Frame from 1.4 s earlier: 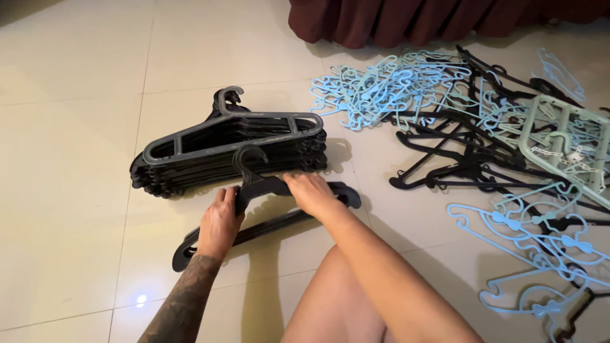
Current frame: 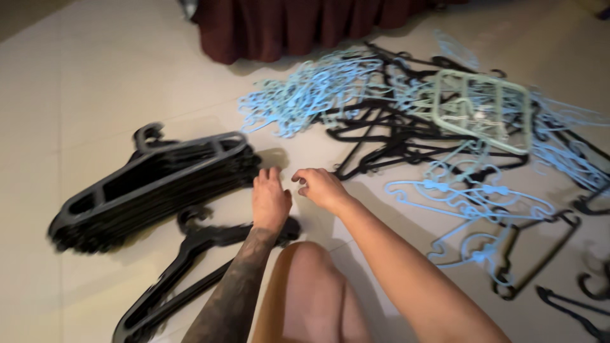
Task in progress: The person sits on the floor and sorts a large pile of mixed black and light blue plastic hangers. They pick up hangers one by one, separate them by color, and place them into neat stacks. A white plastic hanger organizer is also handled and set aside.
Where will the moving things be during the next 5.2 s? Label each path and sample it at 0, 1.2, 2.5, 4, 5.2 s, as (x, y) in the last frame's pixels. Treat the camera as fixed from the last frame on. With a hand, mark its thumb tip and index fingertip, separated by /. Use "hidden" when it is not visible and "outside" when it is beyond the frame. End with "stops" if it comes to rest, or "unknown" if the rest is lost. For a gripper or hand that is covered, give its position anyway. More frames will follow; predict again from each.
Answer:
pale green clip hanger rack: (481, 111) (481, 111) (486, 125) (510, 170) (516, 195)
left hand: (286, 194)/(278, 171) (450, 147)/(458, 114) (427, 163)/(426, 126) (364, 114)/(347, 94) (552, 257)/(572, 212)
right hand: (302, 193)/(296, 179) (466, 174)/(502, 144) (455, 176)/(470, 149) (439, 153)/(466, 138) (605, 267)/outside

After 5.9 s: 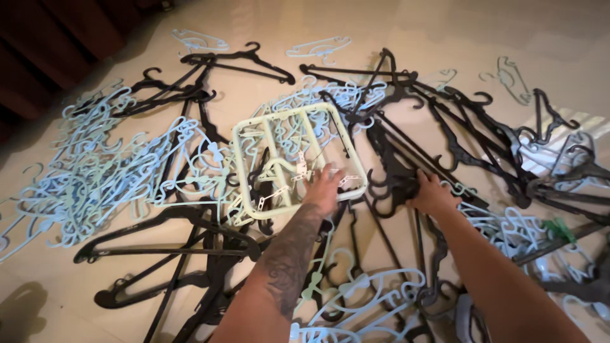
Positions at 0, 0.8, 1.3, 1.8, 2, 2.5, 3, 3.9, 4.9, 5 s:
pale green clip hanger rack: (298, 159) (304, 169) (306, 160) (311, 156) (309, 150) (307, 146) (312, 138) (303, 164) (328, 137) (322, 138)
black plastic hanger: hidden (308, 269) (302, 289) (322, 252) (309, 243) (286, 296) stops
small pale green hanger: hidden hidden hidden hidden hidden hidden hidden hidden (214, 148) (194, 139)
left hand: (336, 202)/(346, 167) (299, 264)/(293, 229) (293, 226)/(281, 196) (281, 175)/(270, 167) (276, 177)/(257, 177) (269, 160)/(274, 164) (258, 156)/(261, 159) (238, 188)/(243, 189) (247, 156)/(250, 144) (232, 145)/(235, 137)
right hand: (406, 205)/(422, 168) (318, 256)/(303, 231) (370, 204)/(360, 175) (397, 224)/(395, 193) (382, 231)/(375, 200) (333, 184)/(340, 169) (321, 164)/(333, 145) (308, 104)/(310, 94) (319, 58)/(315, 31) (313, 71)/(306, 45)

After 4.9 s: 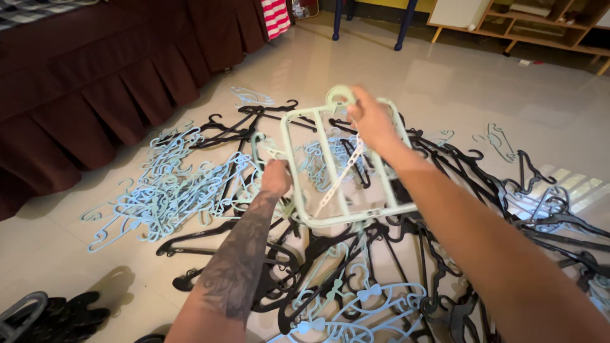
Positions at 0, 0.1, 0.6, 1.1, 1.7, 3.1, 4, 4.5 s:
pale green clip hanger rack: (351, 162) (347, 162) (333, 168) (352, 172) (376, 154) (395, 137) (379, 165) (384, 122)
small pale green hanger: (265, 167) (254, 159) (245, 104) hidden hidden hidden hidden hidden
left hand: (288, 175)/(291, 167) (280, 165)/(281, 160) (278, 124)/(280, 102) (294, 144)/(294, 143) (321, 212)/(320, 197) (336, 192)/(339, 183) (320, 170)/(310, 160) (320, 141)/(316, 138)
right hand: (350, 109)/(349, 94) (346, 116)/(343, 101) (353, 118)/(349, 111) (374, 92)/(373, 82) (374, 51)/(377, 43) (433, 37)/(432, 34) (395, 94)/(396, 86) (453, 132)/(475, 129)

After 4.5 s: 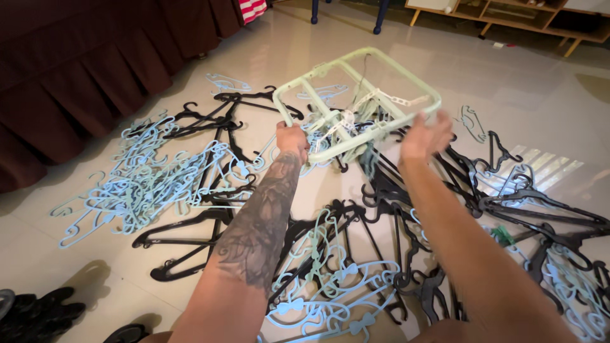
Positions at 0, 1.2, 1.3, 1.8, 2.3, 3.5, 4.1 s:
pale green clip hanger rack: (357, 105) (332, 114) (340, 124) (347, 130) (326, 93) (330, 146) (143, 160)
small light blue hanger: hidden (382, 163) (387, 160) (359, 183) (363, 205) hidden hidden
left hand: (296, 126)/(292, 123) (262, 143)/(258, 131) (265, 147)/(262, 133) (272, 136)/(270, 121) (247, 126)/(241, 112) (266, 168)/(262, 156) (69, 206)/(59, 197)
right hand: (421, 111)/(442, 109) (396, 152)/(389, 151) (394, 142)/(397, 148) (374, 149)/(368, 143) (372, 181)/(365, 176) (389, 166)/(390, 153) (222, 177)/(224, 162)

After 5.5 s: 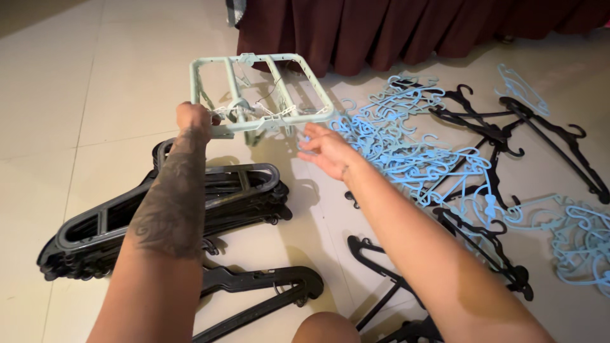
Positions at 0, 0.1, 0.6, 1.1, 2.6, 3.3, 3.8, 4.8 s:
pale green clip hanger rack: (259, 92) (260, 94) (257, 107) (287, 113) stops
left hand: (199, 107)/(204, 106) (200, 109)/(203, 106) (206, 115)/(194, 107) (240, 132)/(250, 124) outside/(511, 329) outside/(561, 326) (542, 320)/(558, 313) outside
right hand: (306, 145)/(306, 126) (302, 149)/(302, 129) (315, 158)/(313, 139) (333, 162)/(331, 143) (519, 328)/(545, 291) outside outside outside

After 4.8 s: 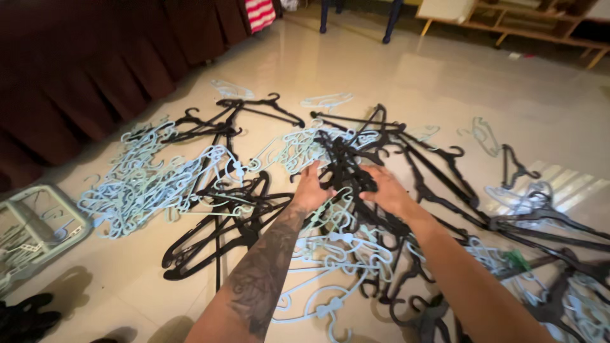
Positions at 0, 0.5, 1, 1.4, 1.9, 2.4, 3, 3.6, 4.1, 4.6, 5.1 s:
bunch of black hangers: (353, 181) (349, 183) (349, 179) (345, 185) (343, 180) (340, 180) (338, 159) (338, 159) (331, 160) (307, 168) (302, 170)
left hand: (335, 192)/(316, 159) (352, 198)/(333, 166) (347, 194)/(329, 169) (321, 183)/(302, 158) (321, 183)/(309, 170) (308, 168)/(293, 150) (250, 147)/(246, 137) (240, 160)/(220, 134) (243, 183)/(230, 157) (259, 163)/(269, 173) (271, 174)/(277, 175)
right hand: (361, 198)/(361, 166) (354, 206)/(354, 169) (354, 208)/(354, 171) (343, 210)/(346, 168) (354, 212)/(354, 173) (325, 195)/(325, 163) (271, 156)/(272, 144) (285, 173)/(291, 145) (302, 175)/(305, 160) (283, 187)/(275, 178) (326, 190)/(329, 167)

